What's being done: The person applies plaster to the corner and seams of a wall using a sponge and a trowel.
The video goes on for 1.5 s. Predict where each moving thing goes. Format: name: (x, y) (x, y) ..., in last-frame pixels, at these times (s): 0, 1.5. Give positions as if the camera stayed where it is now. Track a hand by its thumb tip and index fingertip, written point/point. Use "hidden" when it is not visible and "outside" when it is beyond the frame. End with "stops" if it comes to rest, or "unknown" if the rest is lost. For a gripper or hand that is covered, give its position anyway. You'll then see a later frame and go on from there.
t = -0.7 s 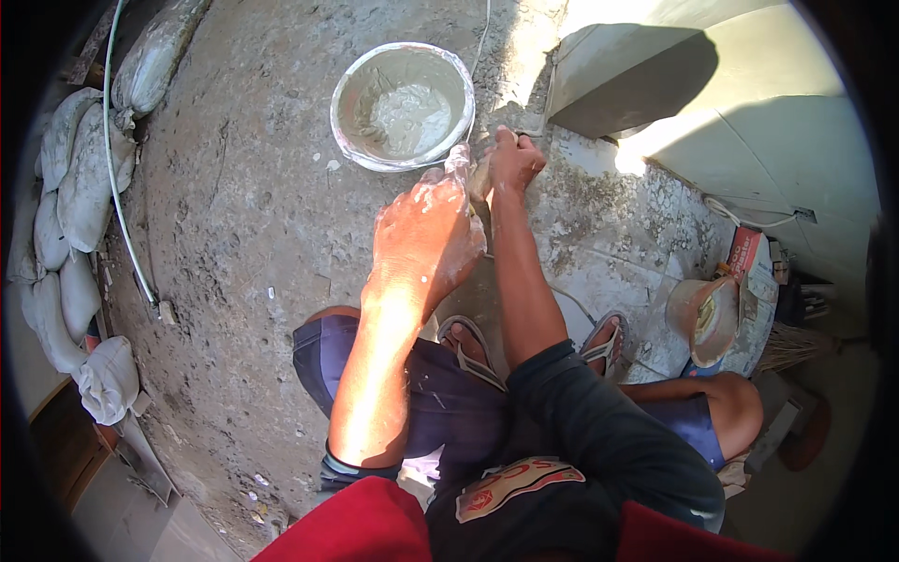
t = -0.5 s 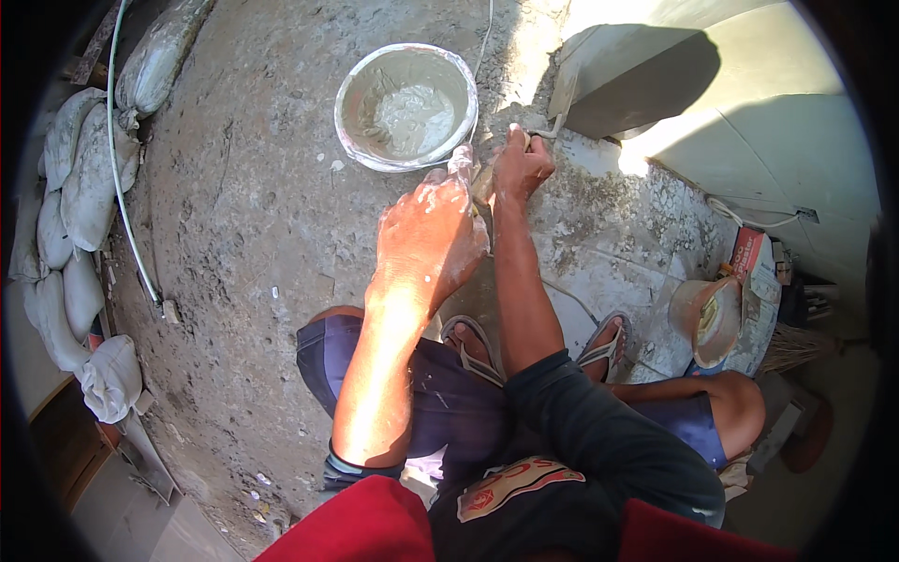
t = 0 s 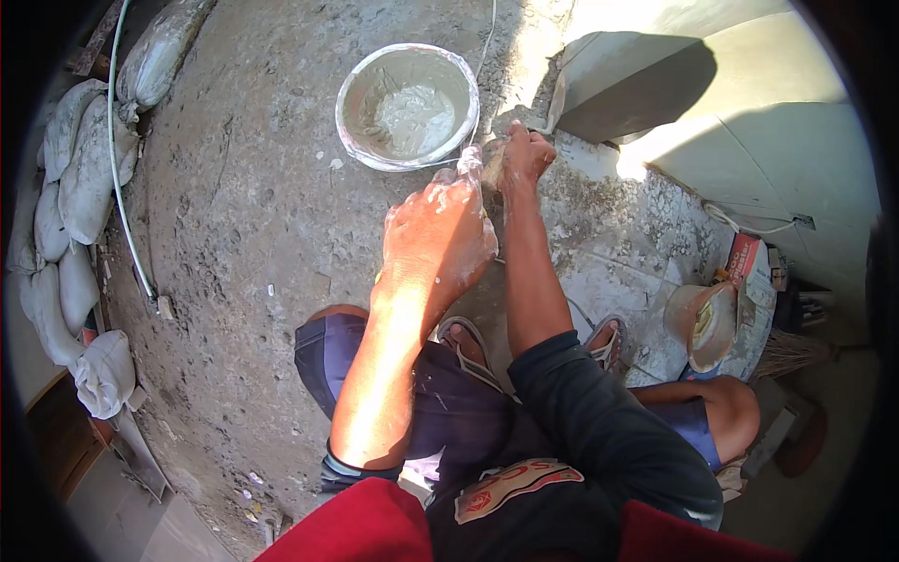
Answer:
left hand: (468, 219)/(463, 152) (489, 225)/(488, 155)

